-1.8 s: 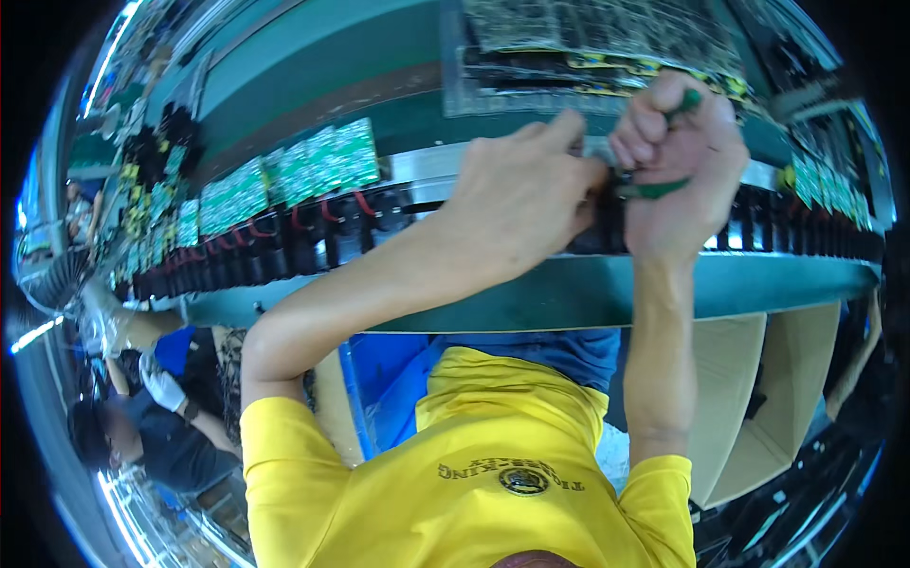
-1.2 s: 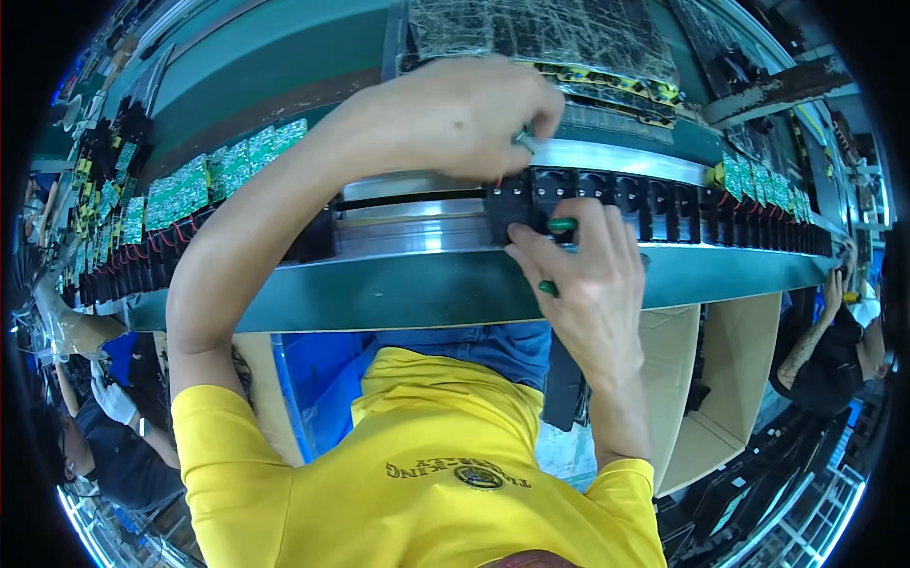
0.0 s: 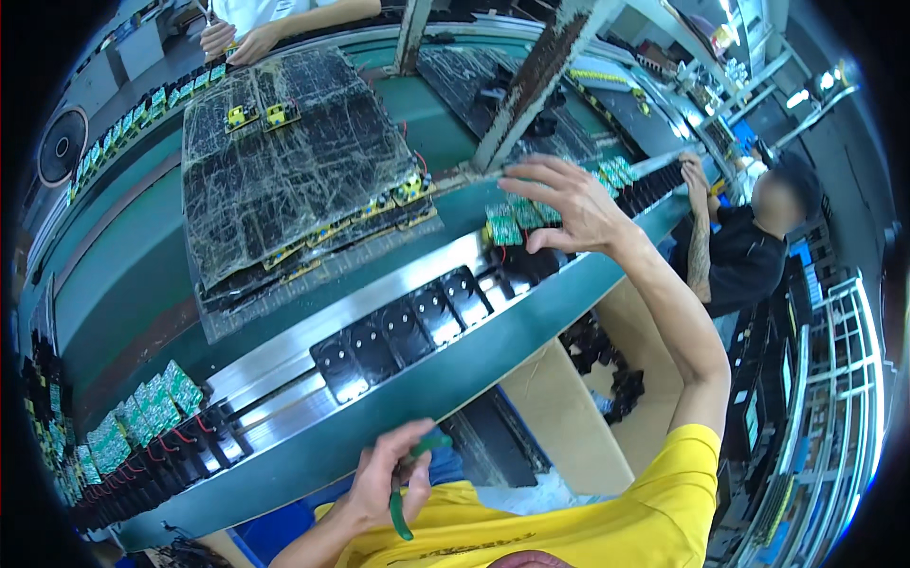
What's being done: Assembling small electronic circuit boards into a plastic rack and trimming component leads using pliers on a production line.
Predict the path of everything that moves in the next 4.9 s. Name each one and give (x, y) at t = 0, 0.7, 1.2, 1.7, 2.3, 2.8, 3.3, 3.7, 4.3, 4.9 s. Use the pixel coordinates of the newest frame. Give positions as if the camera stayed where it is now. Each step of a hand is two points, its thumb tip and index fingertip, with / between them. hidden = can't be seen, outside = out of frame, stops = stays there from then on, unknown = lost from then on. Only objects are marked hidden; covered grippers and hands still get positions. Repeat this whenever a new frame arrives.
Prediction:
green-handled cutting pliers: (404, 480) (438, 461) (482, 448) (419, 514) (274, 532) (235, 503) (230, 516) (432, 401) (582, 251) (628, 199)
bunch of circuit boards wired to black housings: (518, 244) (514, 236) (525, 236) (254, 359) (188, 426) (171, 442) (189, 416) (190, 451) (169, 431) (118, 458)
row of black housings with circuit boards: (619, 202) (619, 202) (619, 202) (619, 202) (619, 202) (619, 202) (619, 202) (619, 202) (613, 209) (583, 227)
left hand: (425, 473)/(423, 424) (449, 451)/(453, 405) (472, 431)/(477, 392) (425, 489)/(424, 465) (285, 515)/(248, 486) (231, 477)/(192, 464) (233, 498)/(186, 485) (443, 443)/(414, 371) (232, 412)/(229, 349) (165, 439)/(159, 384)
right hand: (522, 258)/(503, 179) (504, 266)/(484, 199) (521, 257)/(506, 199) (269, 338)/(226, 265) (156, 430)/(124, 380) (208, 439)/(187, 406) (251, 452)/(225, 438) (408, 447)/(412, 361) (634, 177)/(638, 168) (623, 203)/(625, 185)

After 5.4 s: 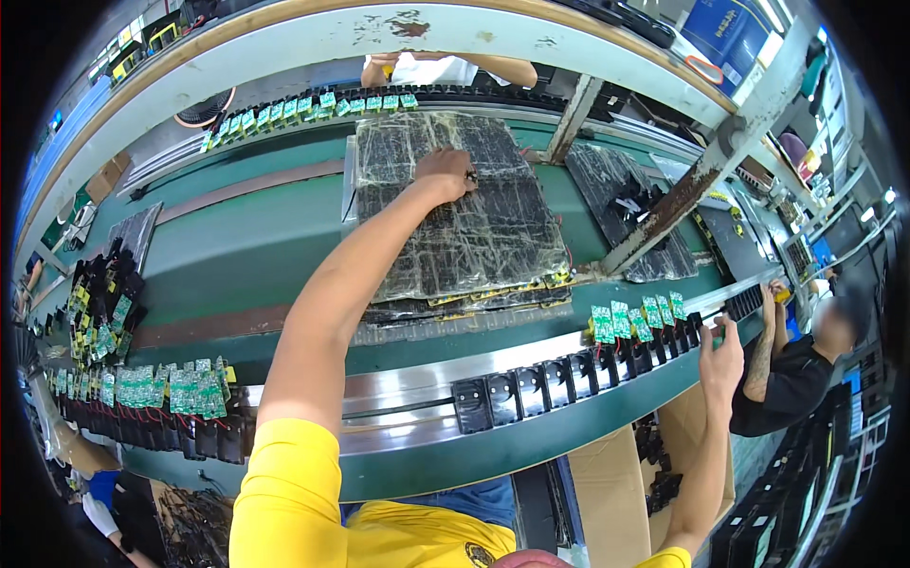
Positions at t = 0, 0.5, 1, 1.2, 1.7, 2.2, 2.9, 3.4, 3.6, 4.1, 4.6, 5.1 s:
green-handled cutting pliers: (717, 335) hidden hidden hidden (815, 444) hidden outside (535, 521) (580, 503) (521, 467) (526, 440) (525, 430)
black taped separator sheet: (462, 220) (463, 194) (459, 149) (468, 98) (634, 231) outside (539, 488) (550, 494) stops
small circuit board with yellow transformer: (468, 177) (427, 172) (375, 167) (426, 98) (399, 202) (634, 501) (491, 504) (512, 487) (506, 482) (416, 460) (415, 444) (442, 443)
left hand: (472, 185)/(457, 161) (383, 198)/(358, 206) (393, 150)/(387, 162) (435, 71)/(436, 81) (397, 131)/(410, 140) (668, 522)/(667, 467) (505, 515)/(519, 484) (520, 507)/(532, 441) (516, 493)/(512, 414) (441, 456)/(443, 412) (448, 432)/(435, 421) (462, 431)/(448, 418)
right hand: (708, 335)/(719, 317) (413, 282)/(444, 247) (419, 214)/(436, 197) (505, 119)/(519, 124) (806, 400)/(813, 348) unknown

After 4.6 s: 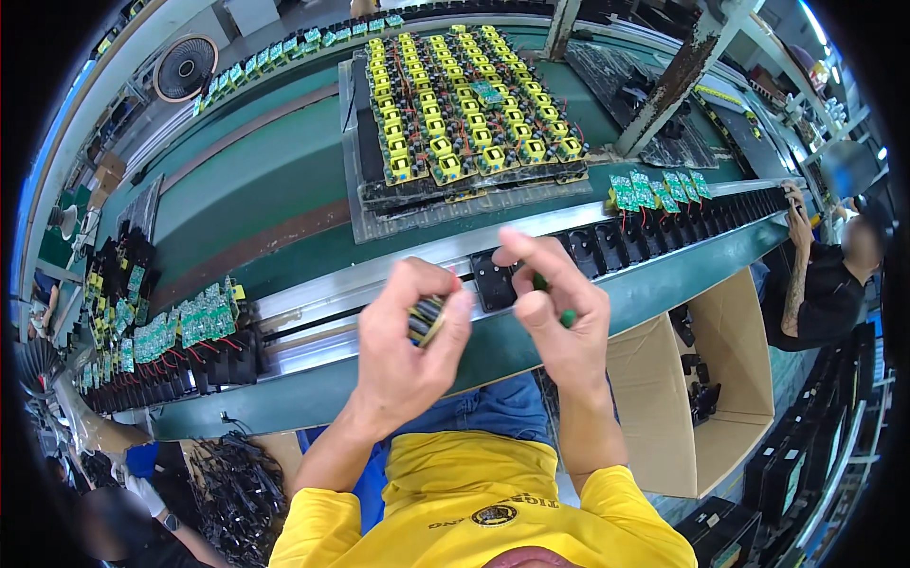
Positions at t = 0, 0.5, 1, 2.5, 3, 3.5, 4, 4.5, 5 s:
green-handled cutting pliers: (552, 298) (550, 294) (562, 305) (541, 315) (541, 315) (544, 306) (542, 252) (519, 247) (602, 256)
small circuit board with yellow transformer: (425, 319) (454, 318) (471, 313) (435, 259) (437, 258) (444, 263) (438, 276) (450, 276) (453, 270)
left hand: (462, 304)/(445, 290) (479, 305)/(460, 286) (494, 296)/(486, 283) (454, 272)/(453, 266) (455, 268)/(455, 261) (462, 270)/(461, 262) (455, 274)/(462, 271) (458, 268)/(466, 265) (461, 271)/(463, 263)
right hand: (507, 288)/(503, 263) (487, 301)/(480, 278) (518, 294)/(499, 268) (503, 313)/(511, 290) (505, 312)/(511, 290) (506, 309)/(516, 268) (601, 192)/(557, 192) (549, 183)/(510, 194) (563, 245)/(555, 209)

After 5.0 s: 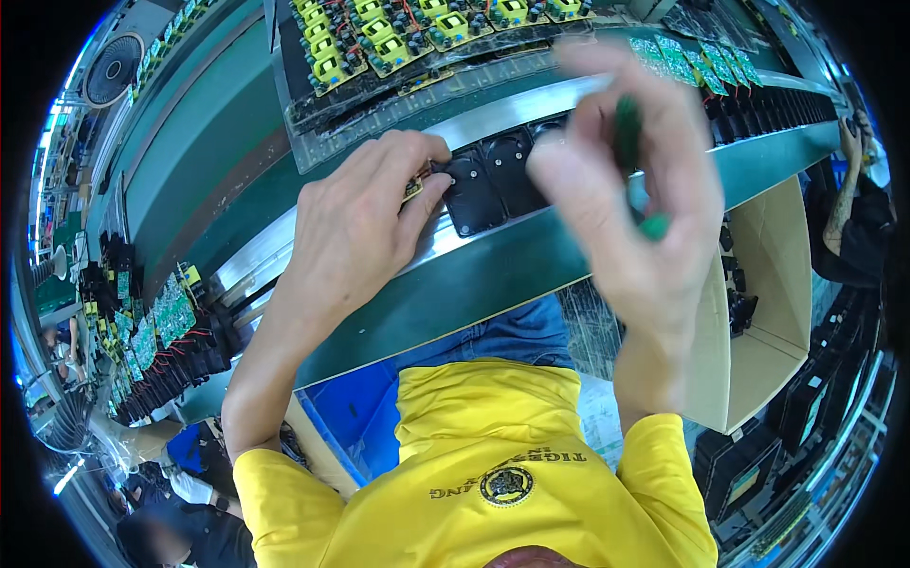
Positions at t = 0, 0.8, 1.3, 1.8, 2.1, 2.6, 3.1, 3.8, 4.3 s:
green-handled cutting pliers: (633, 163) (553, 224) (553, 223) (578, 185) (501, 140) (499, 155) (526, 225) (638, 221) (653, 258)
small circuit board with yellow transformer: (414, 186) (428, 184) (436, 183) (437, 192) (448, 187) (456, 155) (467, 119) (205, 269) (199, 276)
black plastic housing: (471, 195) (471, 195) (471, 195) (471, 195) (471, 195) (471, 195) (470, 192) (233, 321) (233, 327)
left hand: (426, 185)/(426, 175) (444, 177)/(443, 173) (448, 175)/(447, 173) (444, 183)/(440, 179) (453, 185)/(448, 179) (463, 187)/(460, 173) (446, 127)/(482, 88) (207, 296)/(213, 243) outside
right hand: (560, 142)/(538, 81) (509, 227)/(518, 201) (509, 228)/(518, 201) (515, 130)/(477, 80) (526, 26)/(452, 42) (512, 67)/(478, 53) (505, 229)/(490, 203) (561, 229)/(564, 185) (593, 259)/(602, 221)

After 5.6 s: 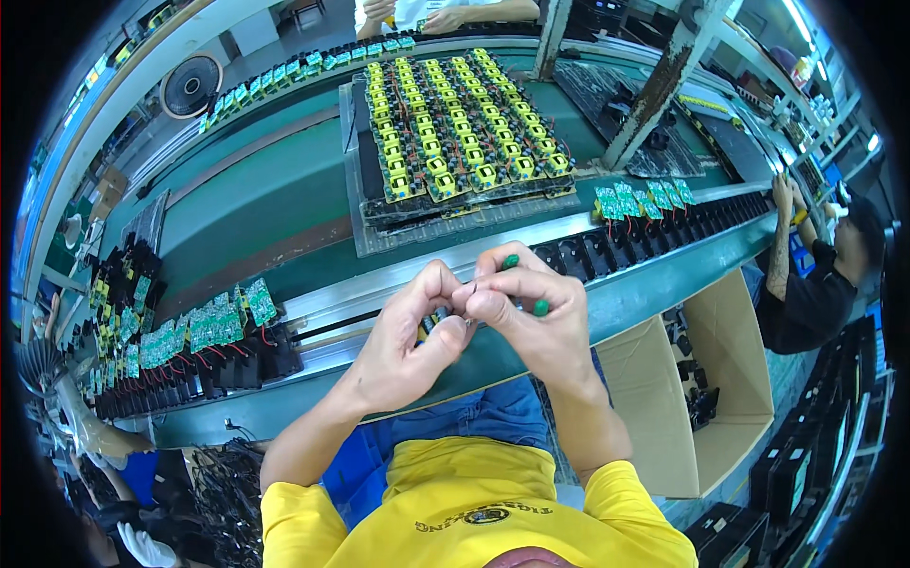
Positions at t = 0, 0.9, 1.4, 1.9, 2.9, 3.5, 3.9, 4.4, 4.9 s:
green-handled cutting pliers: (526, 291) (557, 319) (597, 328) (586, 332) (576, 416) (603, 343) (596, 345) (587, 366) (720, 203)
small circuit board with wires: (434, 321) (462, 319) (480, 361) (486, 372) (522, 421) (492, 379) (497, 382) (510, 375) (489, 363)
left hand: (476, 334)/(462, 308) (510, 316)/(509, 308) (518, 348)/(515, 335) (524, 353)/(522, 341) (556, 409)/(559, 425) (538, 369)/(539, 352) (537, 367)/(540, 352) (544, 392)/(544, 392) (528, 368)/(526, 370)
right hand: (465, 308)/(459, 286) (522, 303)/(512, 277) (719, 281)/(690, 269) (691, 275)/(668, 284) (715, 507)/(678, 486) (713, 304)/(691, 294) (701, 297)/(681, 291) (729, 319)/(683, 368) (715, 190)/(712, 184)

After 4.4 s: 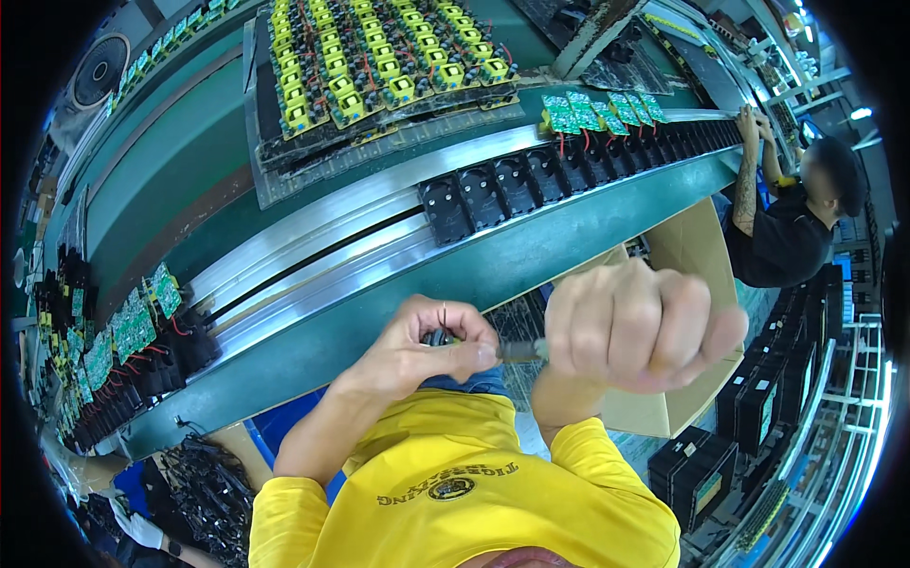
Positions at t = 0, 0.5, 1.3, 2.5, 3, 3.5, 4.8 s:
green-handled cutting pliers: (532, 349) (698, 126) (663, 153) (385, 301) (388, 294) (388, 296) (339, 226)
small circuit board with wires: (441, 338) (409, 329) (261, 298) (253, 261) (260, 251) (264, 252) (281, 269)
row of black housings with circuit boards: (609, 156) (608, 158) (563, 177) (490, 189) stops
left hand: (483, 359)/(485, 357) (462, 328)/(462, 327) (292, 266)/(290, 273) (274, 257)/(274, 258) (288, 256)/(284, 251) (287, 259)/(284, 253) (283, 260)/(296, 257)
right hand: (740, 299)/(670, 358) (694, 111)/(688, 104) (651, 144)/(657, 126) (355, 296)/(347, 276) (357, 292)/(349, 273) (357, 293)/(349, 274) (377, 124)/(325, 152)

